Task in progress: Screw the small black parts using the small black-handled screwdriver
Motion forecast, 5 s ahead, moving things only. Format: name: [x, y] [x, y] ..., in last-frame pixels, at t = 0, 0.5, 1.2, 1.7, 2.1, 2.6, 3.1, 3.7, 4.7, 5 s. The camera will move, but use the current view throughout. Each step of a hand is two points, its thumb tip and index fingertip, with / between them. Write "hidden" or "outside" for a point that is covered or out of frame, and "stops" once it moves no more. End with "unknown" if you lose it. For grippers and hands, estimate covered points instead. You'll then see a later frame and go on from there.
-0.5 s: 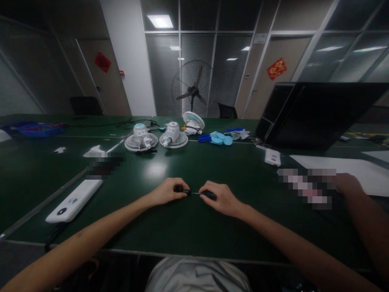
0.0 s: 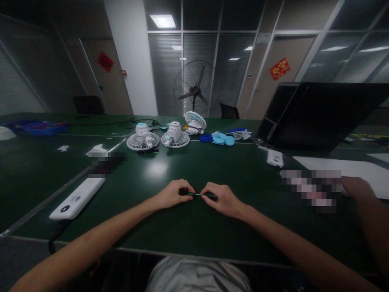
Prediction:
small black-handled screwdriver: [208, 195] [207, 194] [200, 195] [200, 195] [200, 195] [200, 194] [194, 190] [198, 192] stops
right hand: [204, 198]/[202, 196] [203, 198]/[202, 196] [200, 199]/[201, 199] [200, 197]/[202, 200] [200, 199]/[201, 201] [201, 197]/[202, 200] [192, 193]/[194, 193] [193, 194]/[194, 194] stops

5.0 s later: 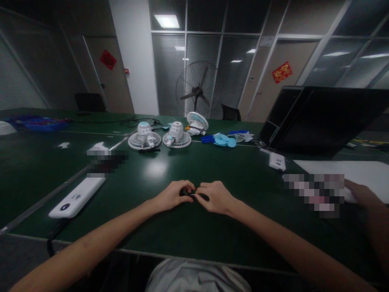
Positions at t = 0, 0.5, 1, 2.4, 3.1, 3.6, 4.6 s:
small black-handled screwdriver: [202, 195] [202, 196] [228, 180] [228, 182] [228, 182] [215, 199] [206, 201]
small black part: [187, 193] [188, 195] [159, 169] [144, 162] hidden hidden hidden
left hand: [193, 202]/[195, 192] [193, 203]/[196, 193] [161, 172]/[164, 170] [144, 162]/[141, 162] [147, 165]/[144, 163] [192, 203]/[193, 198] [195, 206]/[195, 202]
right hand: [197, 197]/[198, 198] [195, 195]/[196, 197] [223, 181]/[221, 182] [223, 182]/[221, 183] [223, 182]/[221, 182] [209, 201]/[207, 200] [200, 201]/[199, 202]

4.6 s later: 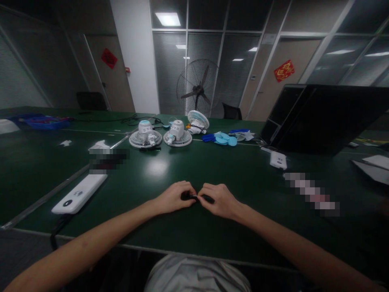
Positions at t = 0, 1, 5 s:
left hand: [195, 203]/[196, 199] [194, 203]/[194, 198] [149, 163]/[147, 162]

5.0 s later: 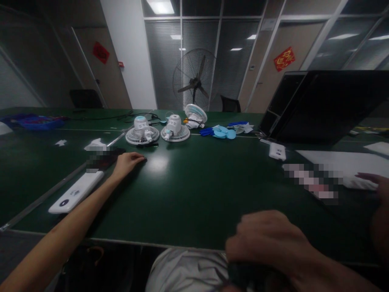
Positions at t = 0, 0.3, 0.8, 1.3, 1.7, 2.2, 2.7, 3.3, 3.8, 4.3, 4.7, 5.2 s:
small black-handled screwdriver: hidden [221, 187] [214, 190] [209, 192] [206, 188] [221, 177] [222, 177] [220, 178] stops
small black part: hidden [145, 160] [190, 189] [190, 190] [188, 190] [154, 161] [144, 161] hidden hidden hidden hidden hidden
left hand: [146, 159]/[144, 158] [148, 161]/[145, 159] [193, 194]/[194, 190] [194, 196]/[196, 192] [192, 196]/[194, 192] [155, 163]/[156, 162] [140, 164]/[141, 160] [145, 157]/[143, 157] [148, 158]/[146, 158] [147, 157]/[144, 160] [148, 159]/[147, 162] [149, 158]/[149, 160]

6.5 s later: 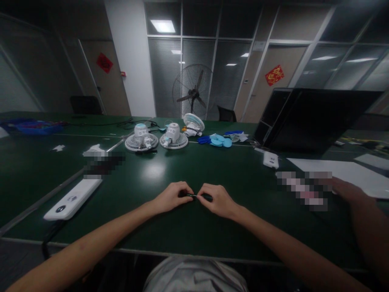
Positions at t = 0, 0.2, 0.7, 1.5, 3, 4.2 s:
small black part: [188, 195] [187, 195] [187, 196] [188, 196] [188, 199] [141, 164]
left hand: [193, 200]/[193, 197] [192, 200]/[192, 197] [191, 201]/[195, 190] [190, 201]/[195, 191] [179, 187]/[186, 186] [137, 163]/[136, 162]
right hand: [199, 197]/[198, 198] [195, 196]/[194, 196] [199, 199]/[199, 200] [200, 199]/[199, 200] [203, 190]/[202, 191] [203, 192]/[202, 192]

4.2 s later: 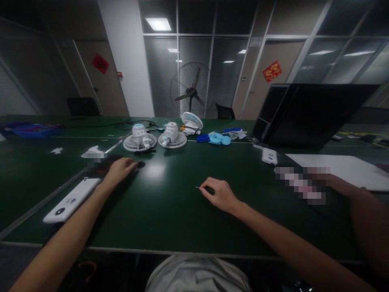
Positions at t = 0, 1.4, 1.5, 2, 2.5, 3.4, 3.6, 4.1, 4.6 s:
small black part: hidden hidden hidden hidden [162, 171] [185, 191] stops
left hand: [136, 164]/[135, 162] [141, 161]/[141, 160] [141, 161]/[141, 160] [141, 162]/[142, 160] [161, 174]/[165, 173] [189, 195]/[193, 187] [189, 196]/[193, 191] [189, 196]/[192, 193] [188, 194]/[192, 189]

